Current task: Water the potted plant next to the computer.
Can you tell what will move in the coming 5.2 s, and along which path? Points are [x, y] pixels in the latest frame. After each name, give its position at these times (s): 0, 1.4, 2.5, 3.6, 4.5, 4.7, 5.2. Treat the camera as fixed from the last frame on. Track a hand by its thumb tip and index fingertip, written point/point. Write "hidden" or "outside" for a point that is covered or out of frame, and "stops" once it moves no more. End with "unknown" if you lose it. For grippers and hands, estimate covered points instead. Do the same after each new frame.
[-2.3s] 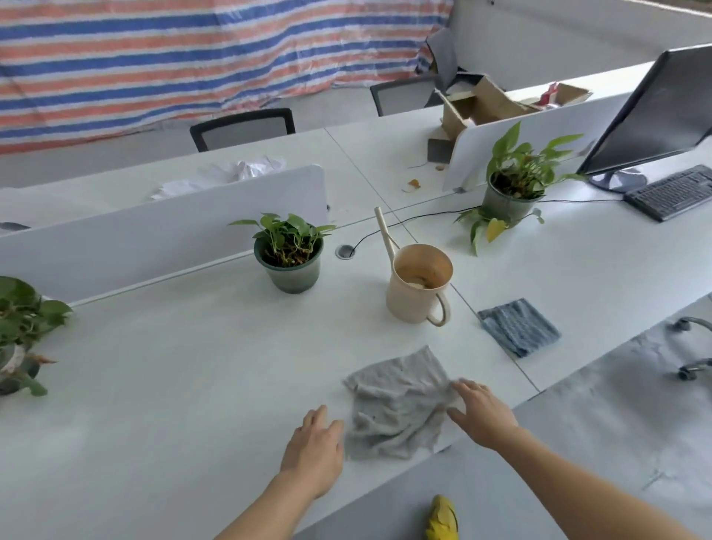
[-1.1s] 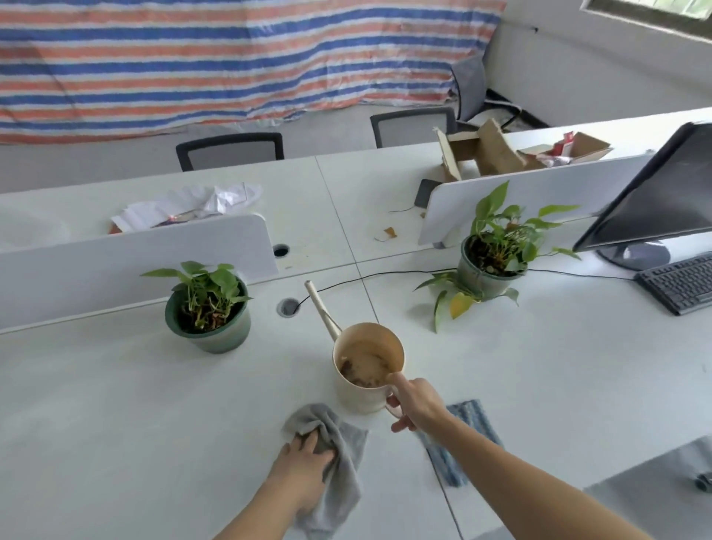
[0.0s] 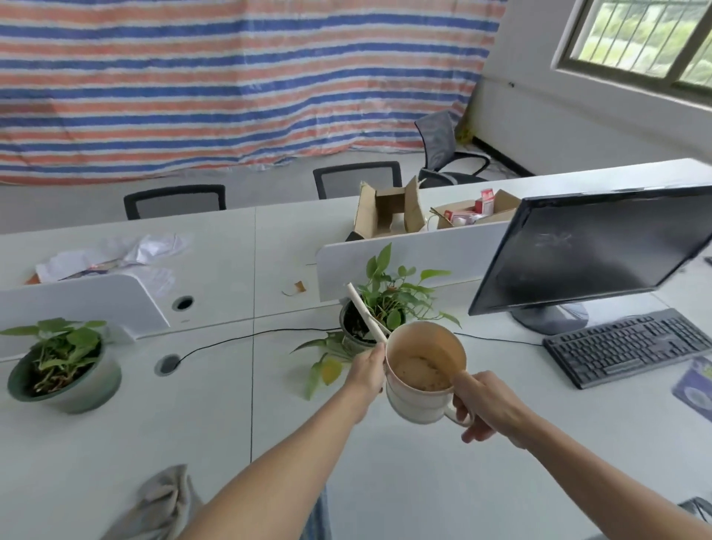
beige watering can: [423, 373] [461, 369] [477, 361] [480, 372] [475, 379] [481, 373] [471, 370]
left hand: [380, 341]/[397, 356] [420, 329]/[430, 344] [435, 323]/[447, 335] [437, 337]/[450, 346] [430, 345]/[443, 354] [438, 340]/[450, 351] [424, 338]/[435, 348]
right hand: [459, 388]/[459, 411] [491, 363]/[494, 389] [507, 349]/[512, 378] [513, 360]/[520, 389] [507, 364]/[515, 395] [512, 360]/[520, 390] [501, 357]/[510, 388]

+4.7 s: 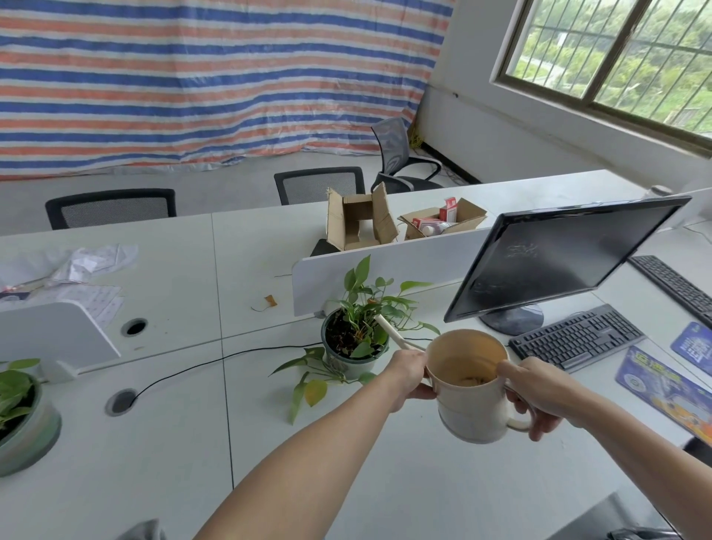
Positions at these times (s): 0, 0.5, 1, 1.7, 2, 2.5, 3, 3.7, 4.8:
beige watering can: [469, 385] [460, 383] [472, 393] [465, 369] [460, 382] [476, 387] [471, 367] [468, 386] [481, 404]
left hand: [430, 356]/[442, 366] [416, 356]/[427, 365] [429, 367]/[442, 375] [420, 342]/[432, 349] [415, 357]/[427, 365] [428, 361]/[441, 368] [426, 341]/[439, 349] [422, 359]/[434, 370] [407, 399]/[417, 408]
right hand: [505, 374]/[515, 404] [495, 372]/[507, 402] [508, 381]/[521, 412] [501, 357]/[513, 389] [495, 372]/[509, 400] [508, 372]/[525, 404] [504, 353]/[518, 384] [501, 370]/[517, 401] [520, 418]/[512, 442]

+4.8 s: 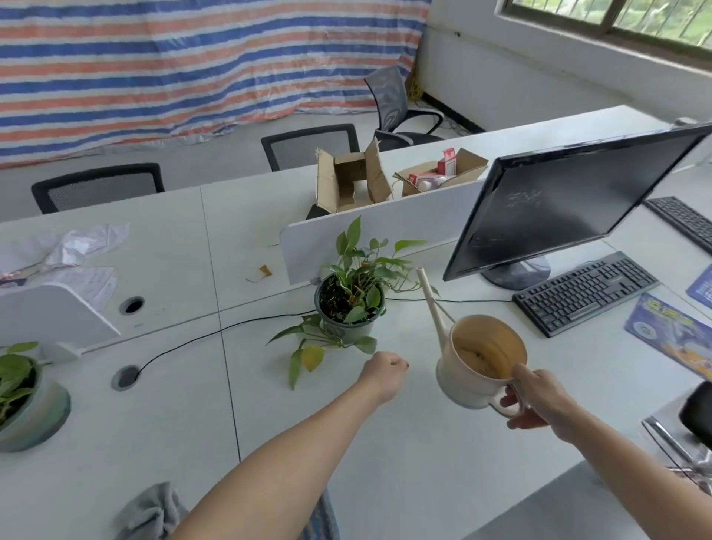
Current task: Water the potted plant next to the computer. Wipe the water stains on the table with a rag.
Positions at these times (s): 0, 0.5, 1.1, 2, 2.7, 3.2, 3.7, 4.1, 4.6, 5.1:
beige watering can: [479, 362] [499, 376] [491, 372] stops
gray rag: [137, 508] [137, 508] [137, 508] [137, 508] [137, 508] [137, 508] [137, 508] outside outside [258, 474]
leafy potted plant with a yellow leaf: [350, 301] [350, 301] [350, 301] [339, 306] [330, 307] [330, 314] [323, 313] stops
left hand: [402, 362]/[412, 369] [335, 457]/[333, 446] [309, 409]/[323, 410] [298, 281]/[304, 295] [286, 327]/[297, 331] [271, 300]/[289, 309] [238, 303]/[248, 309] [147, 485]/[148, 491] outside [257, 457]/[262, 438]
right hand: [518, 374]/[510, 398] [522, 388]/[517, 411] [478, 350]/[479, 362] [376, 343]/[366, 321] [357, 245]/[353, 244] [347, 276]/[355, 303] [365, 329]/[363, 349] [256, 538]/[259, 506] outside/[192, 539] [336, 406]/[336, 405]

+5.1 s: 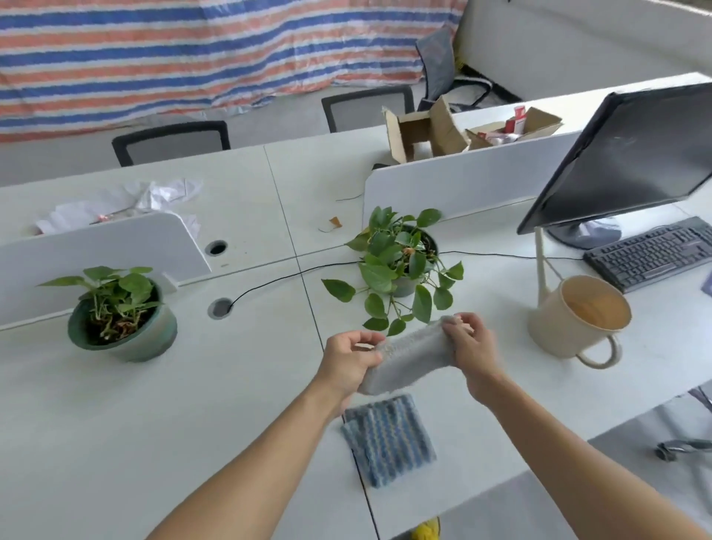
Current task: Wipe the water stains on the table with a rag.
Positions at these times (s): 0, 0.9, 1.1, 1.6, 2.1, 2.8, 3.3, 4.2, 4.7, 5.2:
gray rag: [408, 356] [484, 264] [473, 249] [464, 231] [467, 230] [476, 269] [489, 358] [485, 361] [433, 337] [333, 333]
blue striped cloth: [388, 439] [388, 439] [388, 439] [388, 439] [388, 439] [388, 439] [391, 452] [292, 434] stops
left hand: [382, 358]/[386, 342] [368, 348]/[340, 344] [368, 348]/[342, 350] [368, 344]/[344, 342] [367, 343]/[345, 337] [367, 342]/[340, 335] [408, 389]/[398, 371] [264, 395]/[246, 381] [266, 395]/[248, 383] [251, 400]/[246, 386]
right hand: [445, 325]/[444, 324] [457, 264]/[476, 254] [434, 257]/[447, 243] [423, 243]/[438, 225] [429, 238]/[444, 225] [441, 280]/[452, 263] [462, 361]/[481, 339] [460, 355]/[479, 335] [416, 334]/[425, 311] [322, 339]/[330, 309]

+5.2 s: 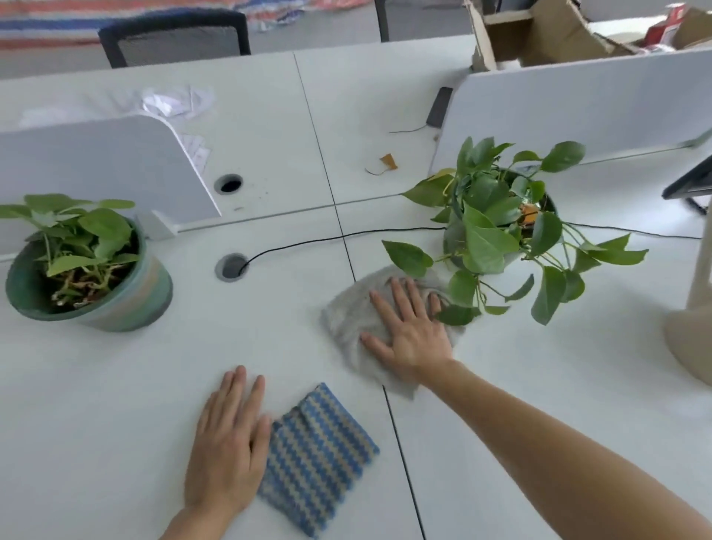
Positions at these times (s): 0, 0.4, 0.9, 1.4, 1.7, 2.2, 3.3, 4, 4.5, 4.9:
gray rag: [389, 326] [385, 236] [412, 315] [481, 500] [506, 532] outside [574, 441] [517, 480] [496, 458] [464, 473]
blue striped cloth: [315, 458] [315, 458] [315, 458] [319, 436] [299, 441] stops
left hand: [264, 410]/[258, 382] [264, 412]/[257, 379] [265, 413]/[256, 378] [319, 445]/[311, 420] outside outside [489, 500]/[474, 446] [447, 530]/[449, 500] [428, 523]/[440, 491] [375, 489]/[380, 466]
right hand: [367, 327]/[378, 283] [348, 233]/[375, 211] [391, 310]/[422, 278] outside/[467, 502] outside/[548, 508] outside [678, 439]/[666, 406] [636, 516]/[653, 521] [598, 495]/[611, 507] [503, 483]/[501, 481]

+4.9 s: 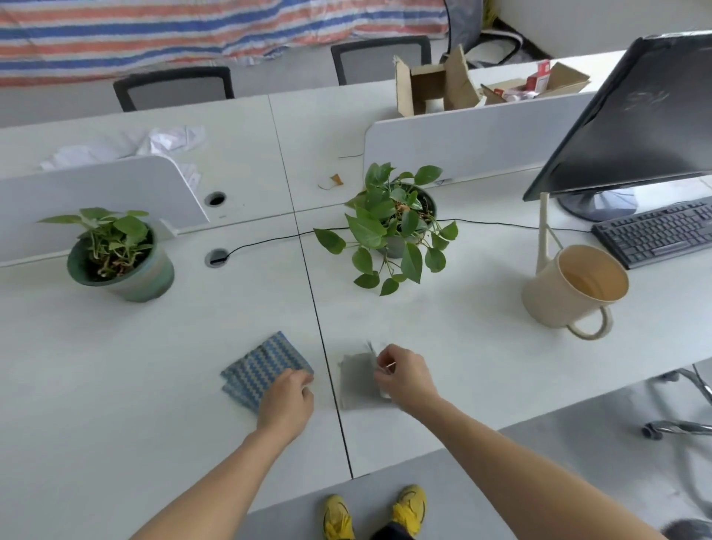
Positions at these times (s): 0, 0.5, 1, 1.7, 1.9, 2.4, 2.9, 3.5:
beige watering can: [574, 287] [574, 287] [574, 287] [574, 287] [574, 287] [563, 290] [494, 334] [391, 382]
gray rag: [365, 379] [368, 383] [359, 334] [295, 379] stops
blue striped cloth: [264, 371] [264, 368] [313, 385] [302, 385] stops
left hand: [303, 384]/[310, 375] [300, 398]/[289, 364] [286, 382]/[291, 368] [333, 378]/[335, 369] [389, 361]/[393, 356] [404, 394]/[408, 357] [392, 382]/[393, 364] [350, 384]/[355, 372]
right hand: [378, 373]/[377, 371] [387, 385]/[394, 388] [361, 325]/[363, 324] [525, 297]/[501, 314] [624, 275]/[613, 281] [595, 306]/[588, 312] [530, 366]/[518, 368] [413, 427]/[408, 426]

